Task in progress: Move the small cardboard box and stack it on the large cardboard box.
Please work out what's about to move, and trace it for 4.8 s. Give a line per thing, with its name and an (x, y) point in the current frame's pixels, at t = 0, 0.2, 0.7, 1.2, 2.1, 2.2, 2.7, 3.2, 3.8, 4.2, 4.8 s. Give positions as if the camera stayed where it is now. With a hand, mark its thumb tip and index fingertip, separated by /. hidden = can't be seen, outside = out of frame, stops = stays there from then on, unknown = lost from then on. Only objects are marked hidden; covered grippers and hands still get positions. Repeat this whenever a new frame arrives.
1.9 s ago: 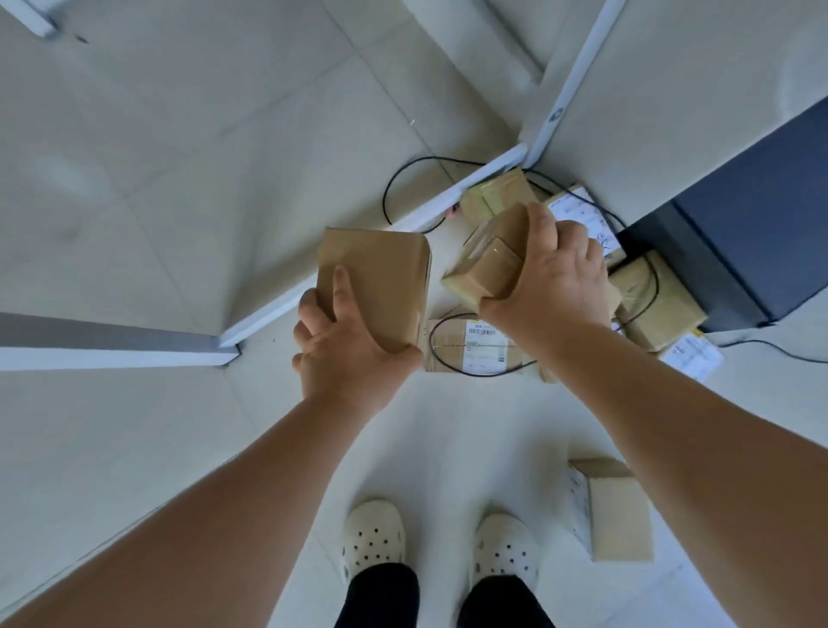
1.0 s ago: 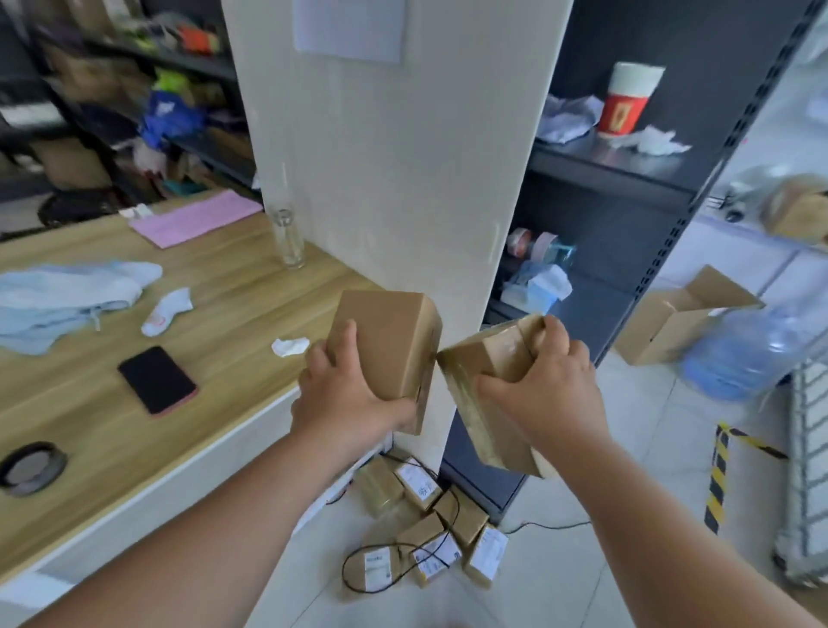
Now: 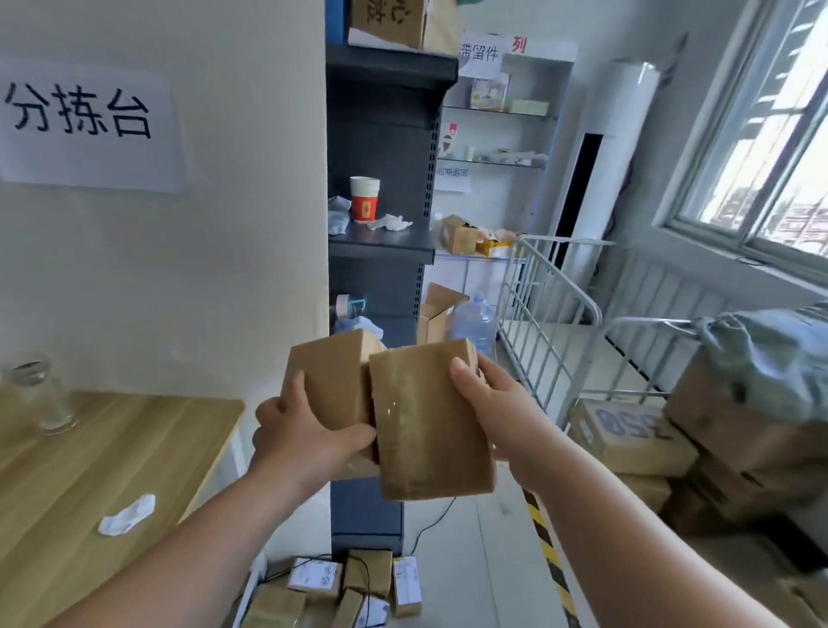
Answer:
small plain cardboard box with white label: (334, 395) (364, 395) (589, 422) outside outside outside outside outside outside outside outside
small cardboard box with yellowish tape: (431, 420) (461, 424) (770, 483) outside outside outside outside outside outside outside outside
left hand: (372, 425)/(300, 364) (404, 430)/(329, 363) (583, 449)/(499, 373) outside/(746, 433) outside outside outside outside outside outside outside
right hand: (448, 358)/(459, 349) (463, 409)/(486, 376) (697, 449)/(745, 420) outside outside outside outside outside outside outside outside

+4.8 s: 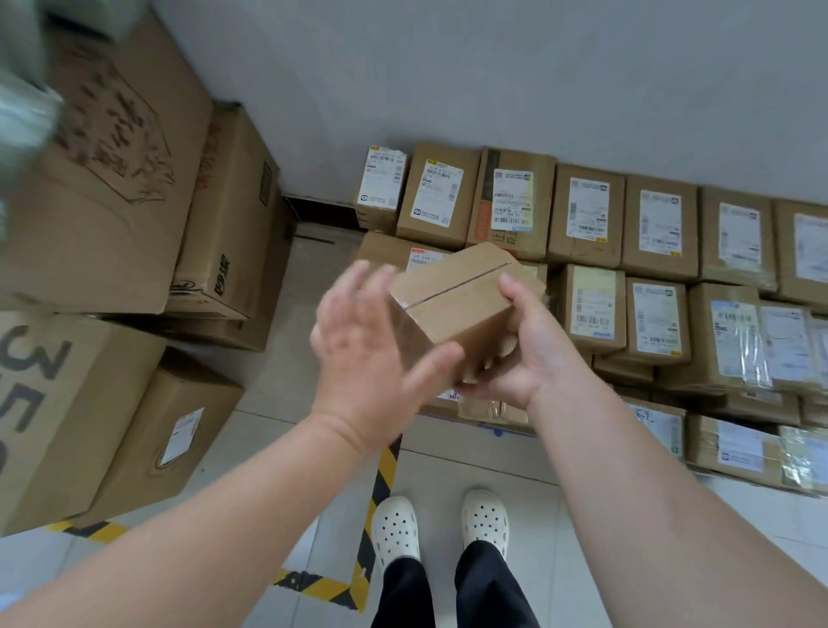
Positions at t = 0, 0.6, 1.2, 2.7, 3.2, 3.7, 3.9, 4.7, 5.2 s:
small plain cardboard box with white label: (458, 308) (417, 303) (413, 361) (408, 347) stops
small cardboard box with yellowish tape: (495, 408) (495, 408) (495, 408) (550, 347) (546, 325) (530, 347) (517, 382) (476, 367) (477, 380)
left hand: (471, 350)/(392, 265) (451, 357)/(345, 259) (347, 382)/(342, 335) (491, 339)/(446, 337) (530, 388)/(471, 304) (486, 405)/(521, 366) (437, 406)/(447, 337) (419, 410)/(420, 355) (428, 376)/(413, 296)
right hand: (486, 277)/(473, 306) (468, 288)/(454, 320) (404, 373)/(438, 364) (560, 381)/(555, 363) (547, 340)/(545, 334) (524, 344)/(513, 363) (526, 377)/(522, 386) (489, 362)/(505, 358) (496, 355)/(503, 302)

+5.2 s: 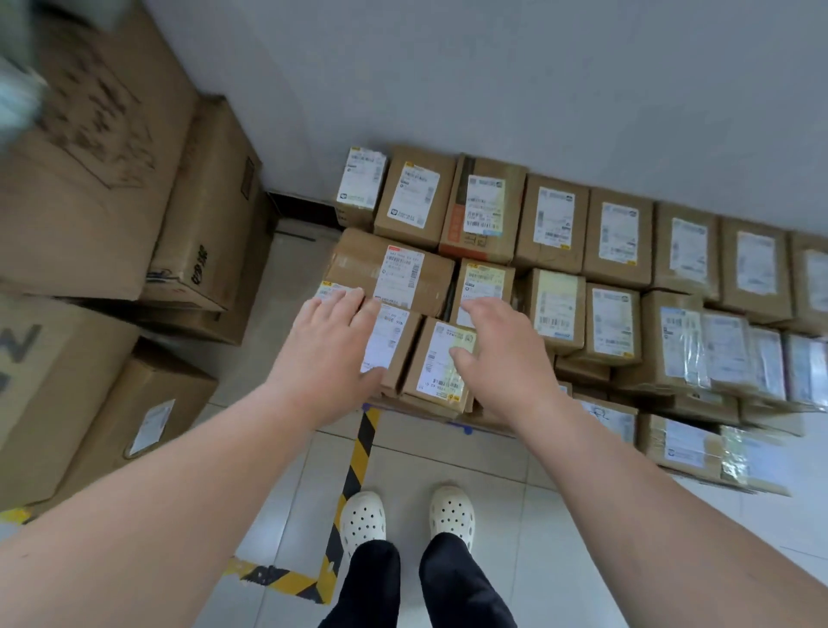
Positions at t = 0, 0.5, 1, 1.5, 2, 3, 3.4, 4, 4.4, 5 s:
right hand: (454, 343)/(464, 295) outside unknown

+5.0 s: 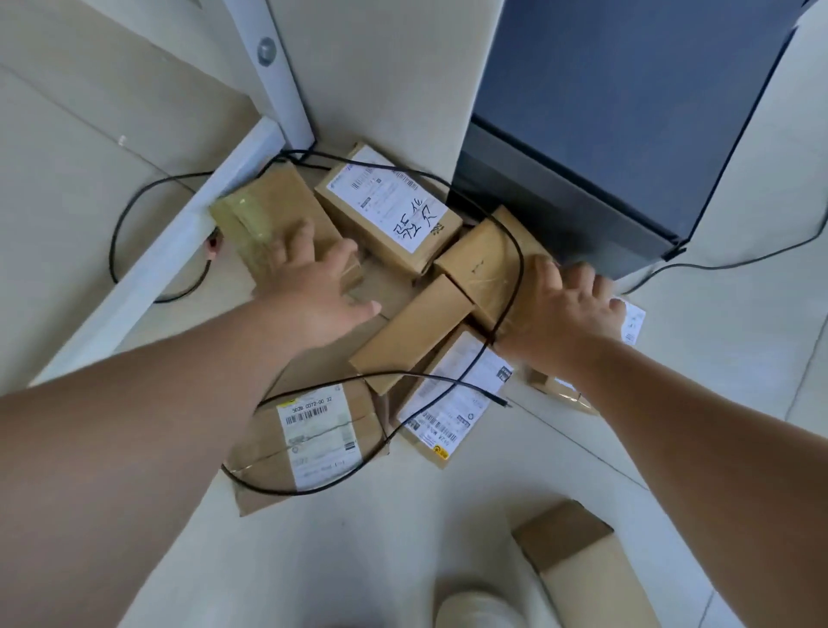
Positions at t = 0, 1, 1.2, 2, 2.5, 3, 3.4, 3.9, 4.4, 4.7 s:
left hand: (378, 300)/(351, 240) (360, 221)/(242, 204) (356, 236)/(248, 205) unknown
right hand: (490, 339)/(538, 258) (477, 327)/(552, 246) (462, 332)/(543, 256) unknown

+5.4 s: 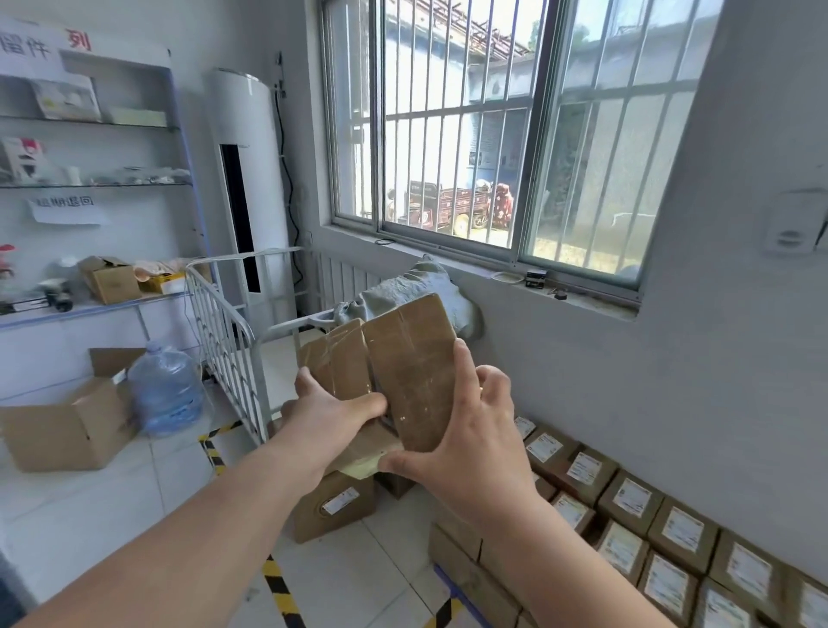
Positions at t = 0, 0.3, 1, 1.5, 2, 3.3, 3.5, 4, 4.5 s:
small cardboard box with yellow-green taped end: (342, 382) (362, 391) (393, 417) (465, 492) (600, 511) (572, 574) (563, 566) (567, 558) (580, 523)
small cardboard box with clear tape: (414, 369) (435, 376) (506, 424) (563, 550) (708, 569) (620, 620) (612, 610) (613, 599) (610, 549)
left hand: (387, 401)/(311, 361) (405, 406)/(329, 369) (394, 427)/(355, 390) (460, 492)/(428, 452) (593, 513)/(561, 494) (555, 577)/(549, 583) (556, 581)/(544, 586) (564, 571)/(532, 570) (575, 525)/(565, 486)
right hand: (376, 457)/(460, 332) (400, 446)/(474, 344) (501, 447)/(546, 423) (577, 567)/(617, 576) (728, 579)/(750, 603) outside outside/(621, 623) (630, 615)/(636, 622) (611, 539)/(625, 525)

